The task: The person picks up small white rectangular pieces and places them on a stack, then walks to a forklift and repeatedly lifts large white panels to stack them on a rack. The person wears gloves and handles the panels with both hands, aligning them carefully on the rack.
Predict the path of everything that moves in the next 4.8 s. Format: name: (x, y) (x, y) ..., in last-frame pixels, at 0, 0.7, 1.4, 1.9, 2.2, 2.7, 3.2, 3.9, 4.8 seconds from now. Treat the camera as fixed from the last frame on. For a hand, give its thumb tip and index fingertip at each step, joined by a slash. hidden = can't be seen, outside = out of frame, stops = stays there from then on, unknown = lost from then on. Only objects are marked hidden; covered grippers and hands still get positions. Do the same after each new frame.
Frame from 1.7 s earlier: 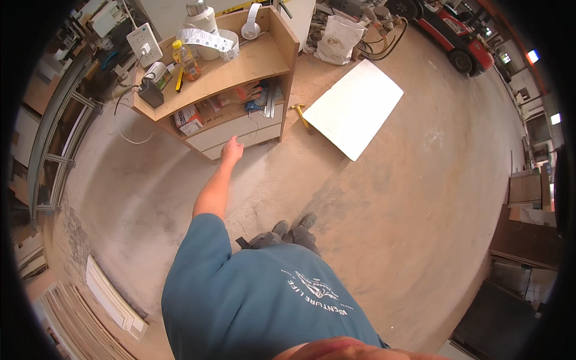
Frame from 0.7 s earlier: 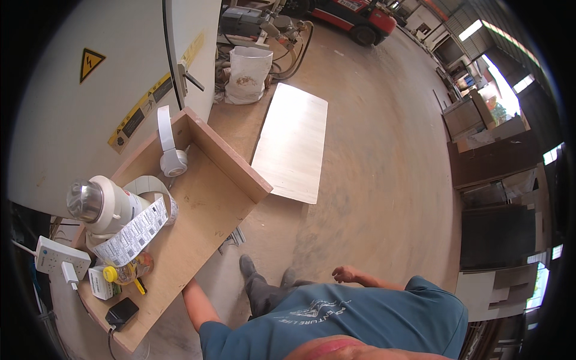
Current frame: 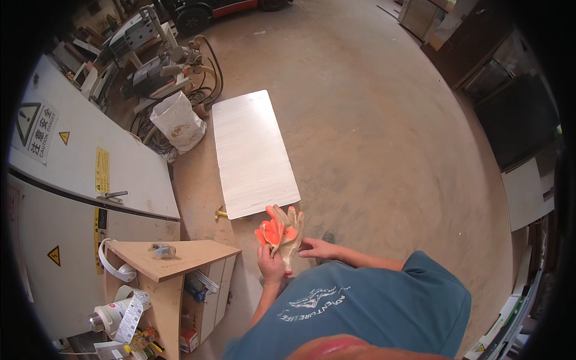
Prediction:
left hand: (276, 250)/(274, 248) (357, 144)/(358, 144) (368, 68)/(368, 77) (341, 46)/(344, 49) (330, 30)/(330, 33) (326, 18)/(325, 22) (335, 9)/(332, 12) outside outside
right hand: (299, 253)/(296, 246) (376, 140)/(382, 133) (376, 76)/(374, 80) (347, 38)/(346, 38) (334, 32)/(336, 34) (322, 12)/(320, 13) outside outside outside

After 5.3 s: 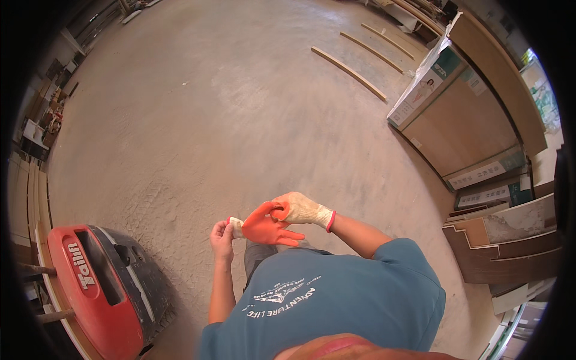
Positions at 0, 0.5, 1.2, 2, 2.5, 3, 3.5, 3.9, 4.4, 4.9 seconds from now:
left hand: (230, 224)/(232, 223) (199, 132)/(202, 133) (121, 116)/(118, 109) (65, 149)/(68, 148) (57, 195)/(59, 197) (53, 228)/(55, 230) (70, 260)/(71, 259) (63, 283)/(65, 283) (49, 307)/(50, 310) (49, 313)/(50, 317)
right hand: (274, 217)/(272, 215) (194, 139)/(201, 135) (126, 125)/(128, 123) (72, 158)/(75, 156) (56, 189)/(58, 189) (54, 204)/(56, 202) (46, 247)/(47, 246) (54, 245)/(55, 242) (48, 258)/(49, 255) (48, 275)/(48, 273)

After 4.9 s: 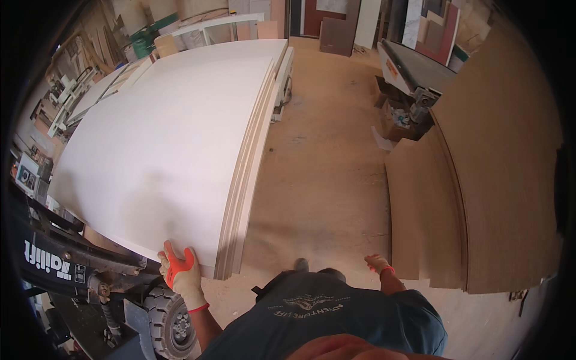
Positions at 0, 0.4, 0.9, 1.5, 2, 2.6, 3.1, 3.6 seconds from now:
large white panel: (167, 144) (167, 144) (197, 108) (198, 78) (205, 61) (229, 51) (239, 53) (244, 65)
left hand: (187, 251)/(166, 243) (163, 247)/(146, 262) (172, 250)/(172, 271) (242, 89)/(233, 88) (277, 62)/(270, 59) (305, 86)/(300, 95) (307, 79)/(305, 85) (310, 79)/(305, 86)
right hand: (365, 258)/(368, 262) (372, 208)/(374, 213) (258, 57)/(258, 57) (259, 66)/(257, 71) (257, 63)/(258, 67) (258, 37)/(257, 41) (268, 42)/(265, 45) (273, 61)/(273, 65)

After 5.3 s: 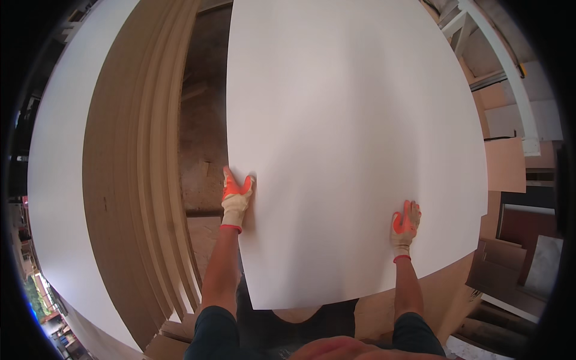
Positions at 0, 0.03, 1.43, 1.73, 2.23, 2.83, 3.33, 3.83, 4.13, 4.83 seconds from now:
large white panel: (347, 135) (342, 129) (371, 167) (341, 198) (307, 139) stops
large white panel: (59, 171) (59, 171) (59, 171) (59, 171) (59, 171) (82, 239) (78, 232) (158, 280) (203, 278) (166, 303)
left hand: (249, 184)/(227, 174) (251, 178)/(228, 167) (235, 174)/(212, 166) (234, 167)/(213, 162) outside (157, 352)/(177, 355) outside outside outside outside
right hand: (399, 214)/(409, 201) (399, 214)/(410, 201) (401, 202)/(411, 189) (398, 195)/(407, 183) (384, 207)/(398, 191) (163, 331)/(163, 320) (157, 346)/(159, 344) (453, 265)/(436, 248) (447, 259)/(435, 250) (368, 318)/(354, 312)

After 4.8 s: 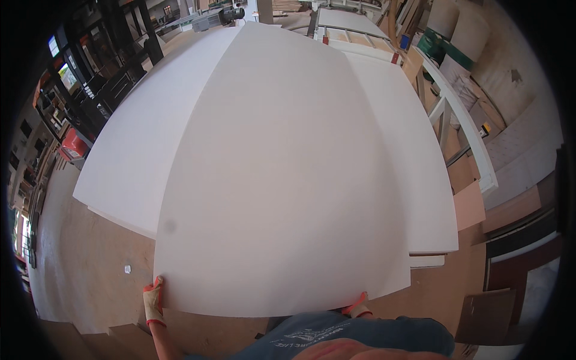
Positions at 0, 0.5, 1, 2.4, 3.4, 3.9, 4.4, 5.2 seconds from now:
large white panel: (279, 171) (362, 167) (358, 164) (375, 159) (321, 143) stops
large white panel: (140, 144) (140, 144) (140, 144) hidden (197, 157) (201, 162) (208, 150) (286, 163)
left hand: (158, 273)/(161, 284) (245, 262)/(242, 274) (276, 235)/(262, 229) (291, 175)/(285, 169) (194, 230)/(204, 243) (229, 221)/(238, 231) (272, 212)/(279, 227) (244, 272)/(222, 276)
right hand: (363, 286)/(352, 284) (424, 281)/(414, 281) (398, 259)/(404, 261) (389, 220)/(399, 217) (340, 226)/(348, 227) (228, 202)/(221, 212) (267, 195)/(263, 202) (406, 206)/(397, 208)

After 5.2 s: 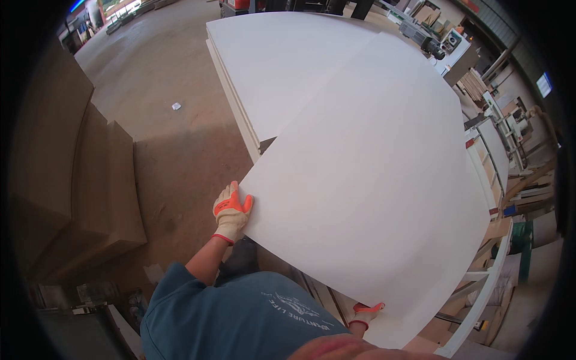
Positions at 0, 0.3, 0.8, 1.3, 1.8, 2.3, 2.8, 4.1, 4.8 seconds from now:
large white panel: (364, 175) (347, 167) (334, 185) (399, 254) (404, 251) (403, 242) (408, 233) (418, 227) (418, 227)
large white panel: (275, 63) (275, 63) (275, 63) (275, 63) (275, 63) (275, 63) (275, 63) (275, 63) (301, 64)
left hand: (249, 199)/(232, 183) (226, 162)/(214, 152) (227, 141)/(219, 150) (283, 221)/(273, 227) (328, 219)/(325, 203) (352, 218)/(349, 199) (362, 210)/(361, 193) (243, 126)/(241, 146) (279, 154)/(272, 165)
right hand: (384, 300)/(378, 294) (347, 290)/(340, 282) (315, 310)/(310, 298) (326, 343)/(323, 335) (349, 300)/(349, 306) (369, 274)/(377, 281) (380, 267)/(386, 273) (339, 222)/(334, 224) (304, 153)/(289, 152)

